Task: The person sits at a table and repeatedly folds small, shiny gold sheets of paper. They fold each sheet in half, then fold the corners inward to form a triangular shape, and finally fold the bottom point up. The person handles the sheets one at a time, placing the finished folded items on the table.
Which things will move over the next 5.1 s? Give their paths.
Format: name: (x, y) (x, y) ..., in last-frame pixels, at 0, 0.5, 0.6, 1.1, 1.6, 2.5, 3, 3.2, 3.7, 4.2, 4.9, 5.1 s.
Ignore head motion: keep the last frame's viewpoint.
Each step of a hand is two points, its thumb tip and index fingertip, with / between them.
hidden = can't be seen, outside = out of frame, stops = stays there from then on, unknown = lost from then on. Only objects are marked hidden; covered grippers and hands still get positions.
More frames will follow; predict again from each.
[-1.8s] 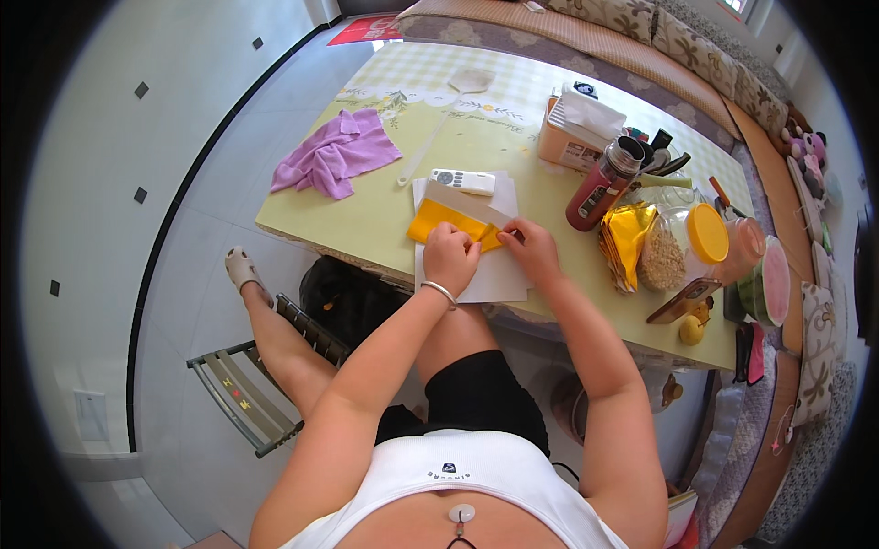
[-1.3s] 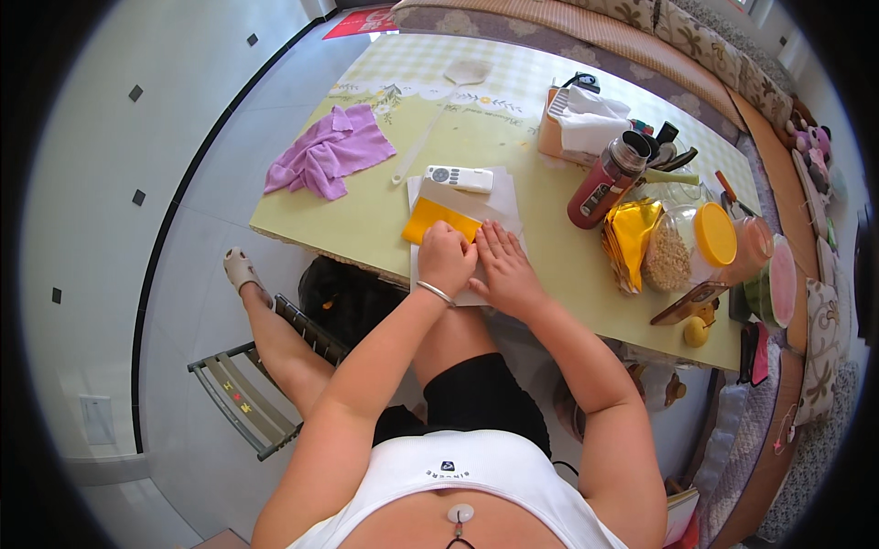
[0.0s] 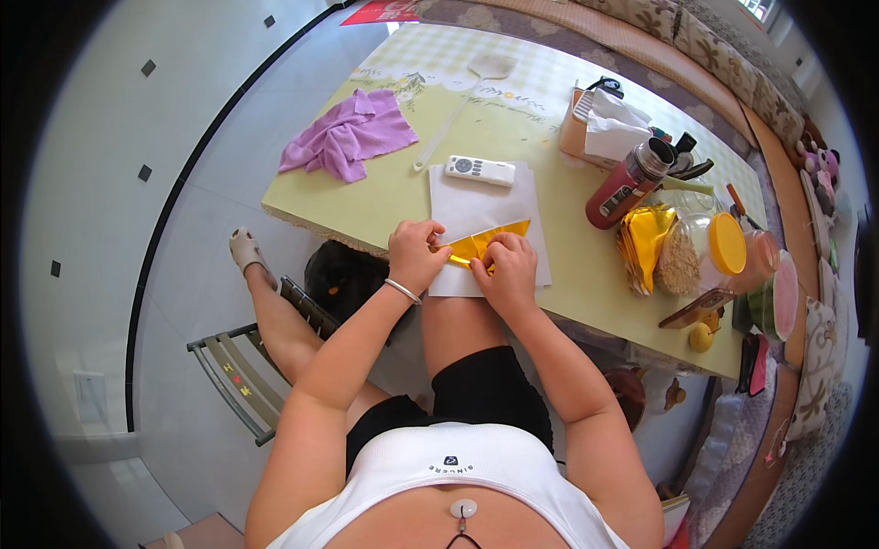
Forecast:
gold foil paper sheet: (481, 243) (480, 241) (478, 243) (482, 247) (484, 253) (488, 289) (493, 256) (491, 253) (491, 258) (495, 275) (644, 244) (647, 235)
left hand: (443, 248)/(440, 232) (449, 255)/(450, 250) (444, 258)/(443, 256) (450, 248)/(434, 226) (459, 263)/(461, 246) (450, 303)/(451, 280) (442, 264)/(437, 259) (438, 263)/(432, 260) (432, 268)/(432, 267) (436, 278)/(439, 272) (616, 274)/(613, 277) (635, 252)/(632, 258)
right hand: (477, 263)/(487, 261) (476, 264)/(470, 242) (476, 265)/(471, 242) (508, 231)/(502, 197) (502, 254)/(492, 223) (523, 309)/(522, 272) (538, 268)/(546, 263) (540, 266)/(546, 262) (545, 275)/(543, 268) (541, 286)/(537, 282) (672, 322)/(667, 315) (670, 326)/(666, 318)

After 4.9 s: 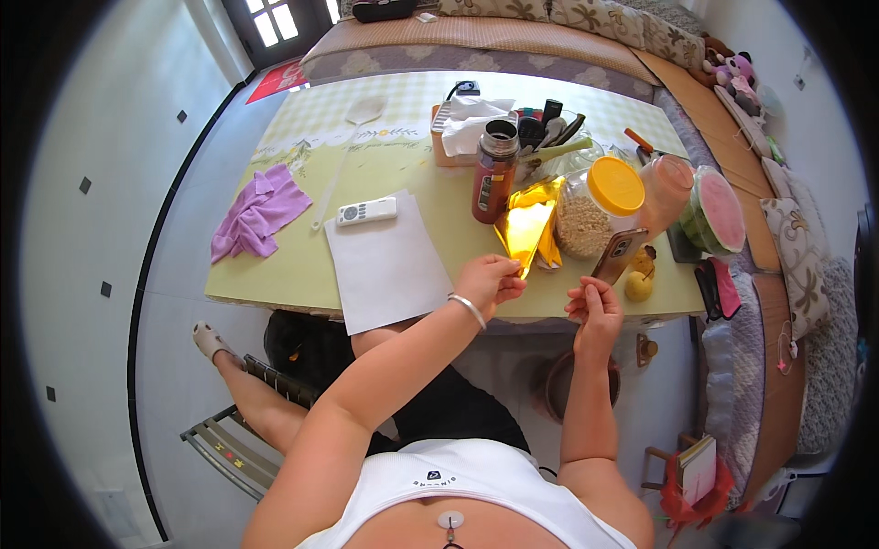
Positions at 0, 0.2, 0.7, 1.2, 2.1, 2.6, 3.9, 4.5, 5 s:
gold foil paper sheet: (527, 222) (535, 213) (539, 200) (541, 214) stops
gold foil paper sheet: (387, 266) (387, 266) (387, 266) (378, 268) (390, 289) (384, 259) stops
left hand: (517, 260)/(515, 264) (534, 233)/(534, 240) (438, 295)/(429, 270) (374, 339)/(370, 313) (352, 296)/(355, 302) (336, 263)/(343, 266) (350, 270)/(342, 267) (370, 267)/(369, 263) (361, 285)/(346, 254)
right hand: (592, 285)/(584, 279) (591, 289)/(584, 283) (497, 237)/(524, 208) (444, 314)/(427, 283) (439, 280)/(433, 262) (437, 240)/(438, 249) (428, 234)/(440, 241) (421, 237)/(420, 219) (422, 294)/(432, 246)

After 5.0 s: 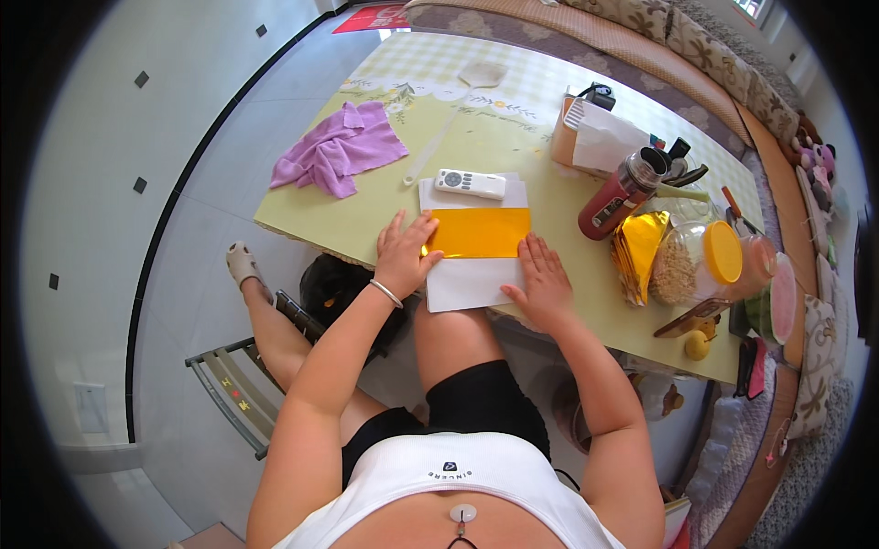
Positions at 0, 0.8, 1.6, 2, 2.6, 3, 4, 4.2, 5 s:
gold foil paper sheet: (477, 233) (479, 230) (476, 234) (478, 247) (481, 249) (475, 252) (464, 272) (484, 247) (472, 265)
left hand: (439, 256)/(431, 219) (441, 225)/(436, 201) (428, 224)/(428, 224) (430, 245)/(419, 248) (450, 255)/(469, 244) (408, 268)/(435, 246) (434, 255)/(438, 255) (435, 239)/(446, 249) (463, 320)/(470, 295)
right hand: (502, 286)/(526, 239) (523, 258)/(529, 229) (524, 220)/(523, 226) (523, 245)/(525, 252) (507, 249)/(515, 221) (512, 276)/(517, 245) (517, 277)/(511, 264) (512, 305)/(498, 282) (491, 315)/(490, 304)

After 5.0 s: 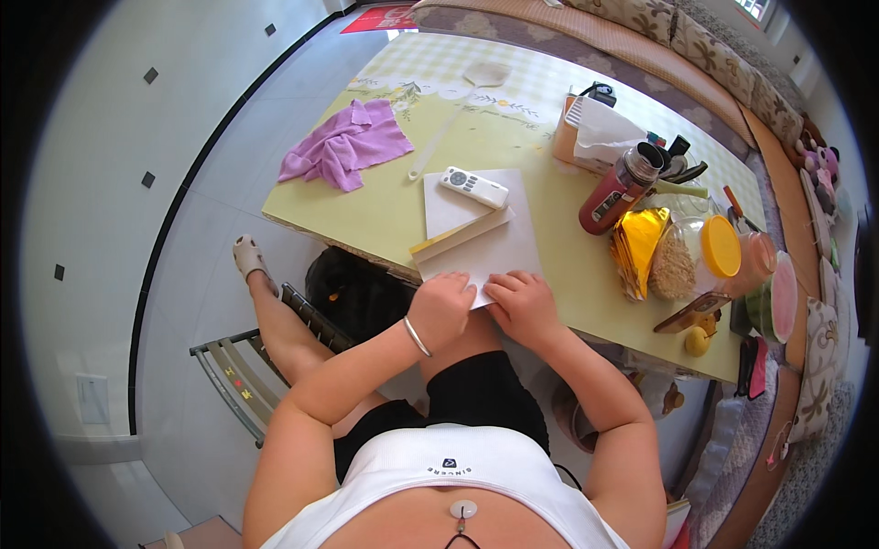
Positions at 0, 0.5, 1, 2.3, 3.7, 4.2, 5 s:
left hand: (464, 312)/(471, 288) (442, 263)/(440, 258) (482, 288)/(482, 250) (482, 282)/(479, 263) (434, 269)/(441, 263) (445, 272)/(443, 250) (448, 273)/(444, 260)
right hand: (492, 308)/(491, 296) (515, 268)/(523, 268) (520, 259)/(532, 263) (513, 273)/(512, 265) (492, 309)/(481, 277) (479, 282)/(490, 283) (480, 274)/(471, 259)

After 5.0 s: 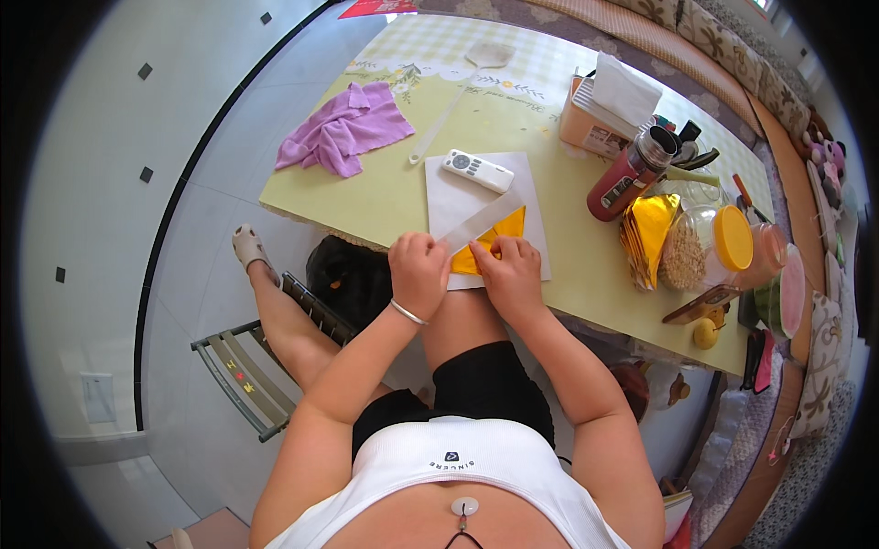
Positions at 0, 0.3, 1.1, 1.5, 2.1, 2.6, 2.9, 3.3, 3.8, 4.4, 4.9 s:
gold foil paper sheet: (486, 240) (486, 240) (492, 252) (489, 285) (488, 259) (487, 286) (541, 274) (644, 235) stops
white remote control: (479, 170) (479, 170) (479, 170) (479, 170) (479, 170) (479, 170) (479, 170) (479, 170) (479, 170) (479, 170) (454, 155)
left hand: (452, 260)/(447, 247) (456, 273)/(446, 265) (464, 281)/(463, 255) (455, 302)/(447, 273) (431, 271)/(431, 266) (429, 290)/(432, 281) (484, 296)/(484, 292) (610, 266)/(609, 268) (618, 265)/(599, 268) (481, 286)/(490, 261) (489, 286)/(492, 260)
right hand: (485, 261)/(475, 245) (489, 261)/(477, 240) (513, 251)/(509, 215) (530, 295)/(529, 264) (538, 278)/(541, 272) (533, 291)/(527, 288) (606, 286)/(596, 275) (671, 320)/(666, 310) (647, 308)/(642, 298) (499, 192)/(493, 170) (482, 175)/(472, 147)

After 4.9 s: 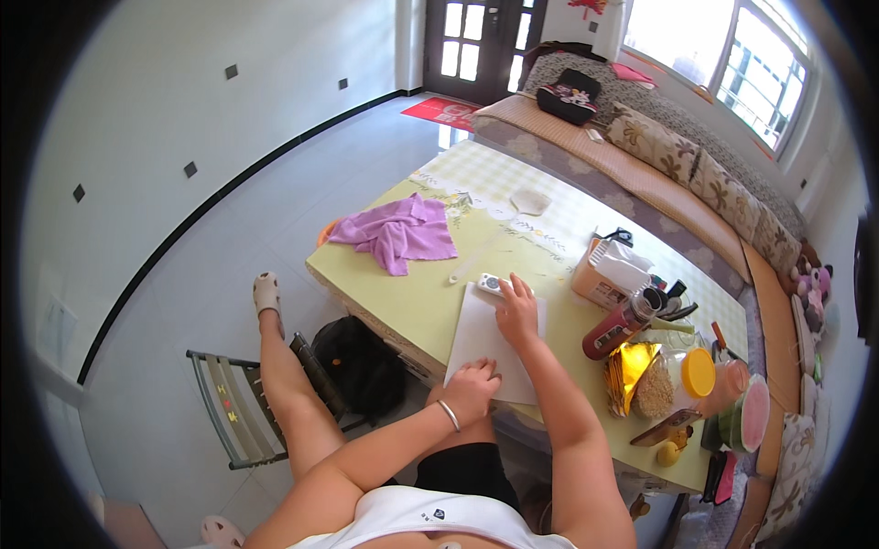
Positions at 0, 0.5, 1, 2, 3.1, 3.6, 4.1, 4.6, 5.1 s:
white remote control: (499, 288) (463, 298) stops
purple cloth: (396, 232) (391, 235) (381, 249) hidden hidden (515, 529) outside (369, 326) (379, 249)
left hand: (489, 397)/(497, 376) (377, 409)/(375, 390) (317, 400)/(294, 374) (271, 287)/(267, 284) (260, 275)/(263, 274) (249, 274)/(253, 278) (306, 279)/(309, 282) (360, 316)/(361, 293) (422, 318)/(414, 287)
right hand: (502, 307)/(501, 281) (413, 251)/(406, 221) (394, 236)/(395, 235) outside outside outside (297, 544)/(249, 526) (460, 370)/(463, 345) (513, 401)/(518, 376)

